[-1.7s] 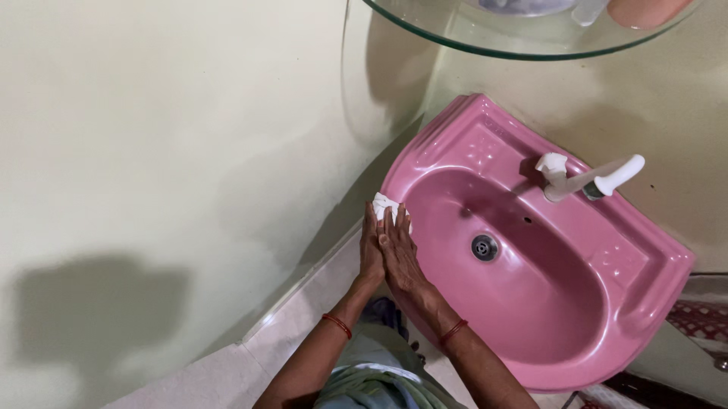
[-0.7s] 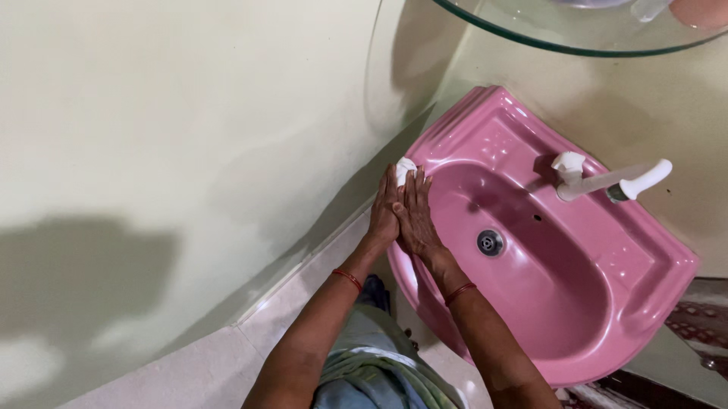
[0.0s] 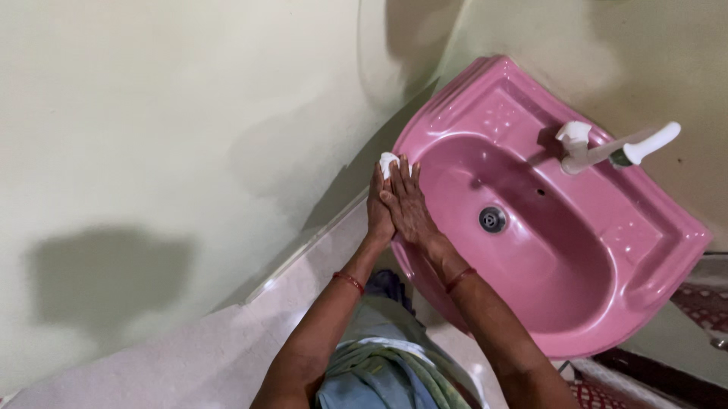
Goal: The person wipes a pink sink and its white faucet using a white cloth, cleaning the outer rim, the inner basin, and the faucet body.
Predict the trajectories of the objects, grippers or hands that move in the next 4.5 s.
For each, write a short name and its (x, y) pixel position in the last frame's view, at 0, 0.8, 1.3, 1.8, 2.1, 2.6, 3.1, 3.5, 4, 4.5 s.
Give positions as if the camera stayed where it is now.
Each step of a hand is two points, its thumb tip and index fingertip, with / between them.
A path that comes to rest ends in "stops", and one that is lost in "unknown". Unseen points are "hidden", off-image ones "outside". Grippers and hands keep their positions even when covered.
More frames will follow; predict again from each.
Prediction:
white cloth: (391, 167) (405, 232) (468, 309) (445, 274) (501, 321) (579, 333) (666, 297) (698, 294) (709, 253) (698, 258)
left hand: (385, 175)/(381, 161) (376, 248)/(383, 226) (438, 207)/(410, 176) (465, 210)/(444, 179) (464, 209)/(445, 180) (473, 211)/(451, 183) (493, 232)/(477, 195) (687, 347)/(688, 303) outside/(705, 243) (718, 304)/(687, 247)
right hand: (381, 191)/(393, 159) (396, 254)/(407, 217) (465, 327)/(479, 285) (434, 284)/(461, 257) (492, 337)/(515, 305) (572, 330)/(627, 337) (663, 290)/(715, 297) (669, 294)/outside (670, 255)/(724, 247) (679, 259)/(718, 251)

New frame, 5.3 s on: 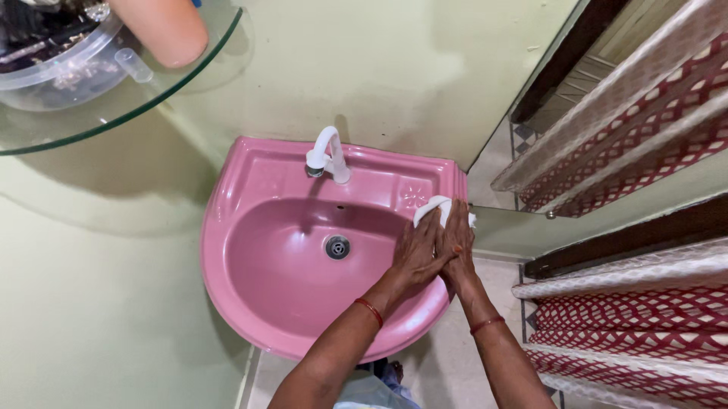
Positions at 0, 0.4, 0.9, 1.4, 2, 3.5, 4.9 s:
white cloth: (439, 212) (444, 219) (440, 257) (438, 268) (382, 324) (370, 196) (342, 238)
left hand: (461, 251)/(435, 209) (472, 263)/(445, 214) (465, 310)/(443, 257) (462, 306)/(429, 258) (375, 338)/(374, 322) (323, 314)/(303, 291) (289, 293)/(275, 285)
right hand: (436, 228)/(456, 202) (445, 234)/(466, 207) (442, 268)/(468, 242) (438, 272)/(464, 241) (376, 342)/(375, 315) (369, 213)/(359, 190) (331, 263)/(335, 237)

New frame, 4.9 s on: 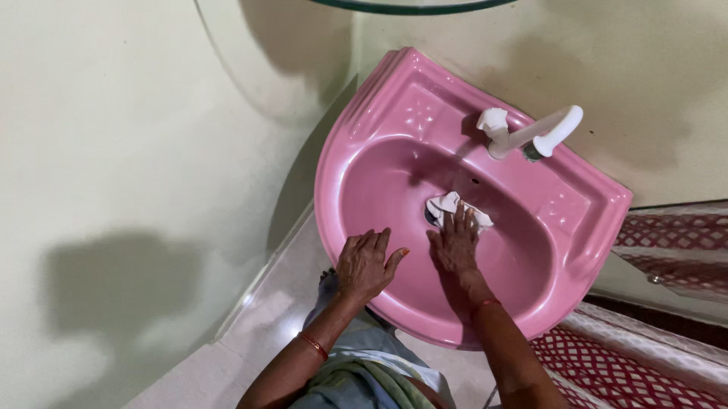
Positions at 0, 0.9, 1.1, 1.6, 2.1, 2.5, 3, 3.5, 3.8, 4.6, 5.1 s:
white cloth: (455, 211) (451, 229) (456, 244) (425, 261) (444, 242) (426, 177) (400, 216) (397, 276) (358, 195) (394, 97) (357, 205)
left hand: (405, 251)/(385, 231) outside outside/(497, 361) (425, 280)/(417, 276) (441, 273)/(445, 262) (422, 212)/(425, 187) (397, 237)/(396, 224) (355, 210)/(336, 168) (349, 215)/(335, 169) (346, 216)/(323, 170) (341, 194)/(343, 178)
right hand: (433, 230)/(446, 206) (429, 249)/(443, 223) (425, 272)/(429, 251) (421, 285)/(418, 271) (447, 271)/(445, 266) (431, 208)/(430, 185) (403, 240)/(402, 227) (386, 264)/(384, 263) (365, 188)/(364, 187) (377, 123)/(395, 91) (368, 239)/(373, 208)

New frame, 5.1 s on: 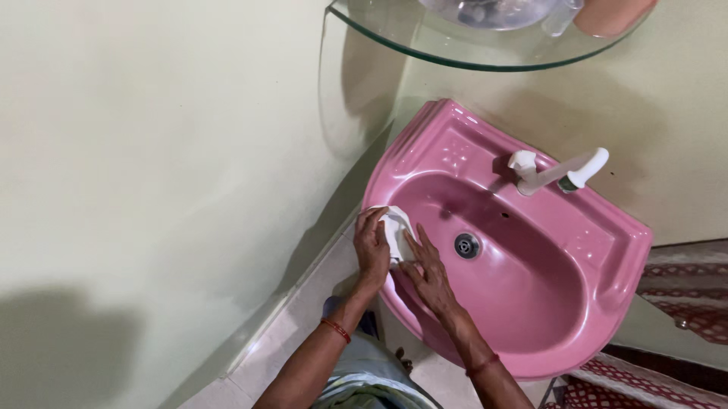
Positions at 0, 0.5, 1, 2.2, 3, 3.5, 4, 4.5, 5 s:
white cloth: (395, 233) (411, 168) (455, 115) (382, 197) (388, 169) (366, 259) (361, 252) (420, 327) (495, 367)
left hand: (382, 221)/(384, 207) (420, 179)/(390, 151) (460, 119)/(435, 94) (392, 210)/(366, 188) (385, 183)/(368, 162) (374, 271)/(355, 246) (328, 268)/(339, 255) (389, 248)/(371, 227) (427, 248)/(397, 216)
right hand: (404, 266)/(409, 237) (436, 312)/(436, 299) (439, 313)/(436, 303) (430, 321)/(428, 314) (369, 203)/(386, 173) (375, 290)/(377, 260) (360, 268)/(379, 233) (423, 340)/(441, 313) (486, 380)/(503, 346)

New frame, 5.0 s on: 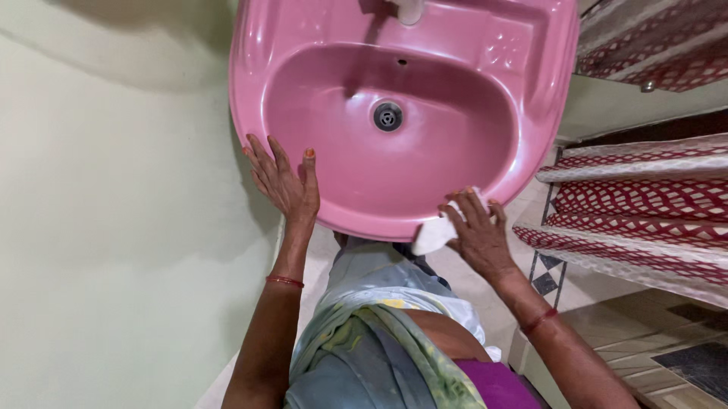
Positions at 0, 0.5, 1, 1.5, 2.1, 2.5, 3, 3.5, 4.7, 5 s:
white cloth: (444, 227) (490, 178) (525, 80) (536, 33) (535, 59) (538, 37) (529, 89) (561, 49) (515, 163) (511, 145)
right hand: (440, 242)/(444, 204) (489, 176)/(539, 157) (529, 76)/(570, 54) (545, 28)/(567, 21) (546, 54)/(561, 53) (550, 24)/(564, 31) (542, 79)/(568, 73) (571, 33)/(547, 46) (526, 159)/(559, 158) (516, 140)/(561, 132)

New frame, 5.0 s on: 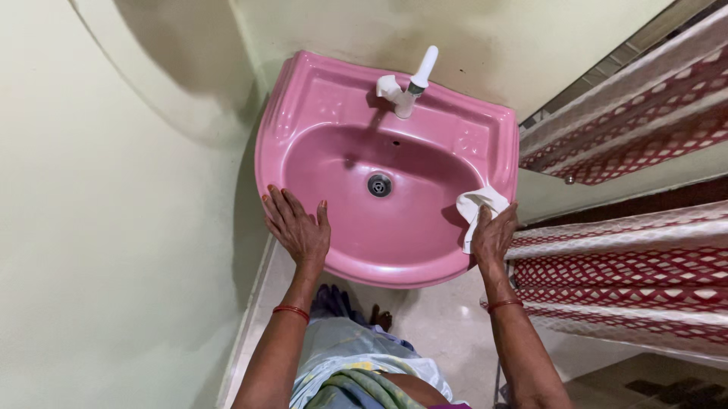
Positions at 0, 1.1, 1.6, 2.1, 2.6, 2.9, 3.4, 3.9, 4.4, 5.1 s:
white cloth: (480, 210) (491, 143) (467, 149) (450, 139) (438, 137) (429, 142) (415, 75) (426, 72) (413, 85) (422, 80)
right hand: (484, 206)/(518, 202) (500, 131)/(520, 131) (460, 146)/(475, 125) (430, 133)/(455, 114) (425, 137)/(437, 115) (437, 128)/(439, 108) (440, 46)/(421, 54) (455, 27)/(427, 50) (443, 45)/(415, 65) (453, 30)/(426, 56)

